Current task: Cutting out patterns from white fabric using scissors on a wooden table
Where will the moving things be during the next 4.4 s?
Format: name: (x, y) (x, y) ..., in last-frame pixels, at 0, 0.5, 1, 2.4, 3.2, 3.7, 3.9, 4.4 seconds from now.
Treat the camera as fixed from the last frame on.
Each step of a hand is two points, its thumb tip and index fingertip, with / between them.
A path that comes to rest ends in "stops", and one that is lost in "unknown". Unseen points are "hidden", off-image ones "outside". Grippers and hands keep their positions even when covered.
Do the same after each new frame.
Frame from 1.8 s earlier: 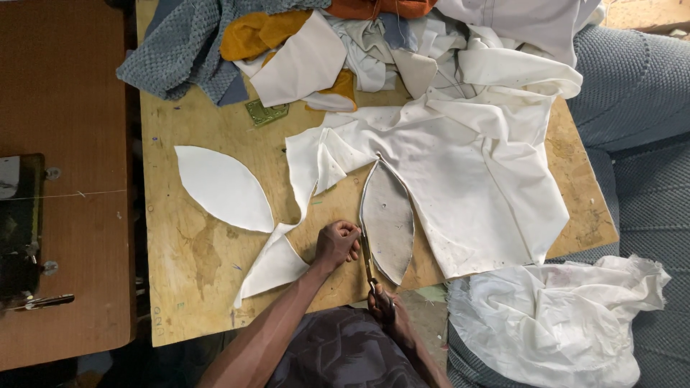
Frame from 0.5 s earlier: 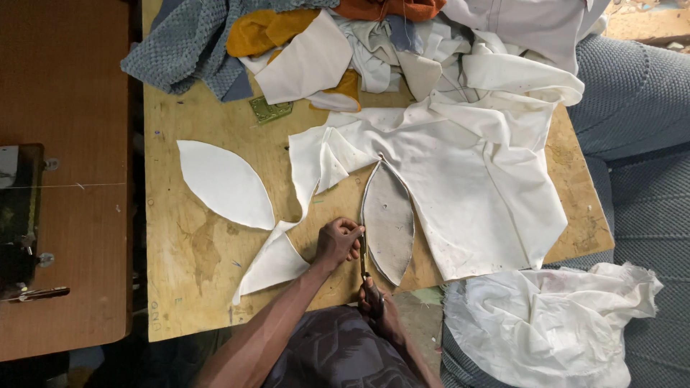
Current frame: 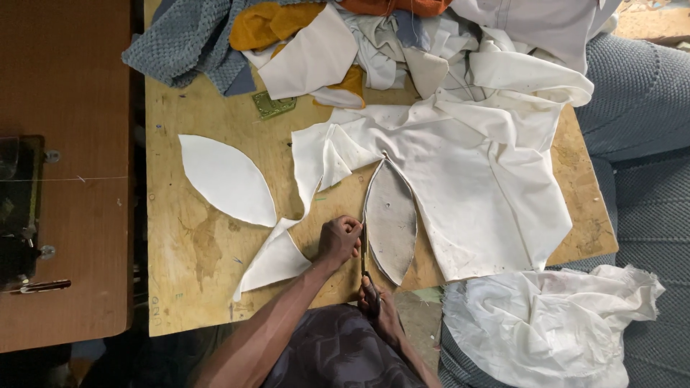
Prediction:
metal tailor's scissors with black handles: (364, 269) (367, 267) (367, 266) (363, 254) (393, 271) (420, 279) (414, 286) (417, 286)
left hand: (362, 225)/(363, 231) (360, 229)/(358, 233) (359, 230)/(357, 234) (357, 230)/(355, 234) (347, 216)/(350, 206) (404, 233)/(392, 189) (405, 234)/(389, 191) (404, 236)/(384, 202)
right hand: (363, 277)/(361, 298) (370, 273)/(361, 296) (364, 273)/(366, 293) (362, 256)/(354, 279) (382, 289)/(388, 309) (407, 296)/(406, 317) (404, 302)/(404, 322) (412, 301)/(413, 325)

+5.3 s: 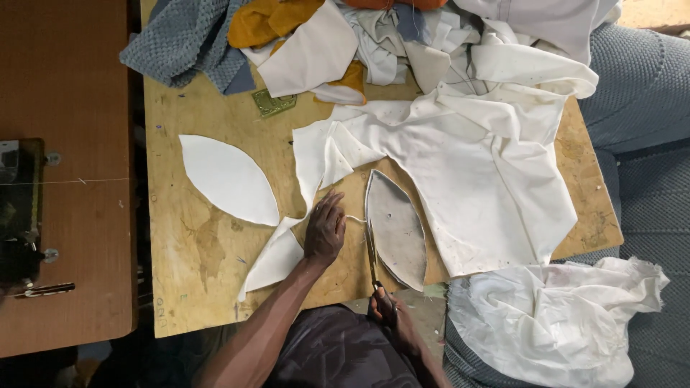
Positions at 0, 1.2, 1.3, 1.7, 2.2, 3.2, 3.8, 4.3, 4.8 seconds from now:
metal tailor's scissors with black handles: (374, 272) (371, 266) (371, 265) (372, 260) (370, 251) (365, 252) (366, 247) (368, 240) (370, 240)
left hand: (342, 215)/(344, 214) (337, 216)/(344, 209) (338, 216)/(344, 209) (337, 217)/(343, 209) (336, 217)/(343, 209) (364, 207)/(361, 213) (362, 209)/(361, 209) stops
right hand: (378, 288)/(370, 307) (370, 279)/(370, 300) (370, 279)/(371, 301) (373, 270)/(370, 292) (374, 259)/(365, 282) (371, 260)/(357, 282) (371, 252)/(358, 275) (376, 248)/(360, 270) (376, 248)/(363, 271)

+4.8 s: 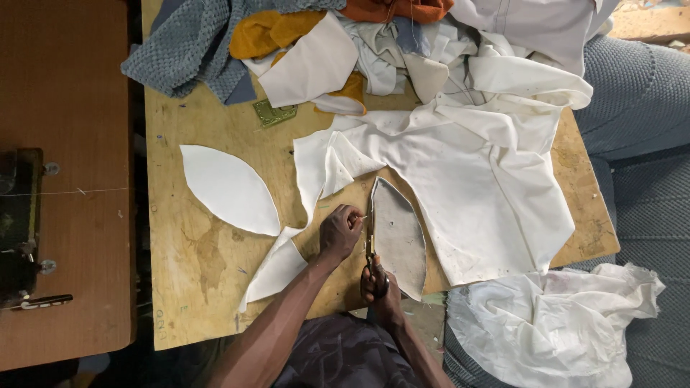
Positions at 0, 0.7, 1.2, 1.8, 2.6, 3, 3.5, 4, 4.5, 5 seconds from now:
metal tailor's scissors with black handles: (371, 248) (374, 240) (371, 238) (372, 237) (424, 277) (422, 276) (386, 286) (380, 285) (377, 279) (375, 280)
grey leaf-shaped pattern pinned to white fabric: (399, 236) (402, 237) (401, 237) (401, 237) (405, 239) (402, 242) (400, 250) stops
left hand: (360, 220)/(361, 216) (359, 220)/(360, 217) (360, 221)/(360, 217) (358, 221)/(359, 218) (403, 256)/(415, 213) (402, 224)/(403, 198) (357, 226)/(352, 228) (352, 227)/(351, 232) (365, 218)/(354, 227) (355, 224)/(354, 227)
right hand: (378, 256)/(364, 279) (380, 247)/(364, 268) (374, 246)/(361, 262) (373, 240)/(362, 262) (432, 292)/(405, 308) (426, 292)/(407, 311) (396, 313)/(406, 337) (382, 302)/(386, 326) (380, 293)/(381, 318) (378, 293)/(379, 318)

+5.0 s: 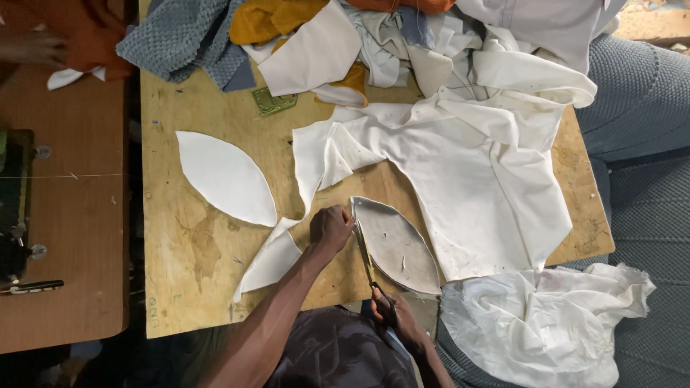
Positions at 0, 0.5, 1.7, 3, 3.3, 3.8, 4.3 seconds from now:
metal tailor's scissors with black handles: (370, 275) (364, 263) (364, 266) (364, 255) (365, 249) stops
right hand: (373, 288)/(372, 312) (361, 274)/(364, 291) (369, 282)/(365, 304) (364, 263)/(369, 287) (365, 258)/(366, 285) (364, 256)/(364, 282) (363, 254)/(370, 276)

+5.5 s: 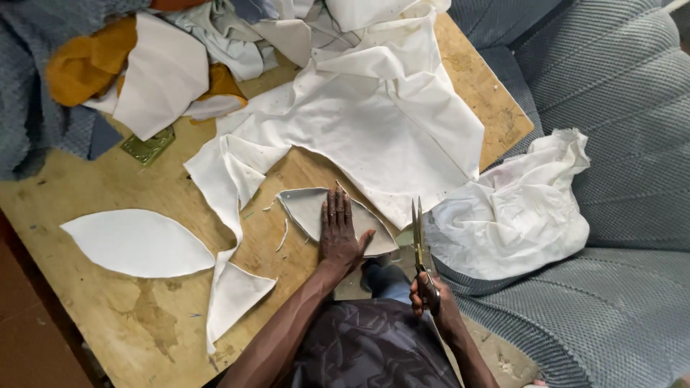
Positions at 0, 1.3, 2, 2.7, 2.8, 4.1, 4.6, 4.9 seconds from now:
metal tailor's scissors with black handles: (419, 257) (439, 235) (385, 264) (366, 270) (366, 270) (357, 261) (356, 258) (356, 255)
grey leaf-shaped pattern pinned to white fabric: (336, 221) (319, 231) (334, 243) (326, 253) (326, 254) (327, 247) stops
left hand: (376, 227)/(346, 194) (310, 248)/(283, 267) (347, 225)/(334, 198) (341, 230)/(329, 204) stops
right hand: (422, 272)/(411, 292) (446, 251)/(455, 268) (389, 286)/(407, 300) (364, 298)/(378, 288) (365, 297)/(376, 290) (363, 284)/(371, 278) (343, 277)/(371, 279) (343, 272)/(366, 267)

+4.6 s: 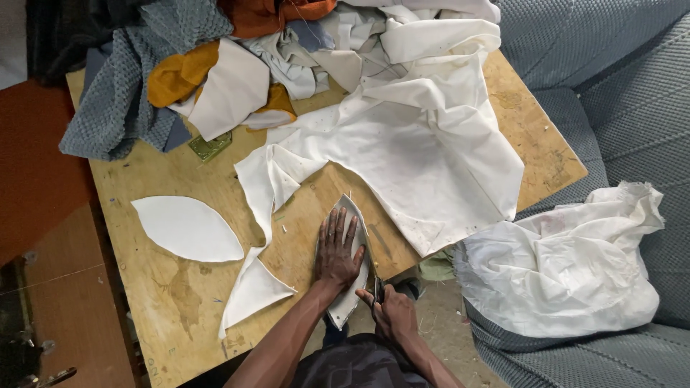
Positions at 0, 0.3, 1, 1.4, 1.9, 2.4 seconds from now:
metal tailor's scissors with black handles: (375, 278) (375, 275) (376, 267) (379, 271) (375, 262) (376, 257)
right hand: (358, 294)/(387, 303) (359, 289)/(383, 289) (359, 281)/(385, 277) (382, 298)/(392, 289) (361, 278)/(385, 281) (375, 274)/(386, 262)

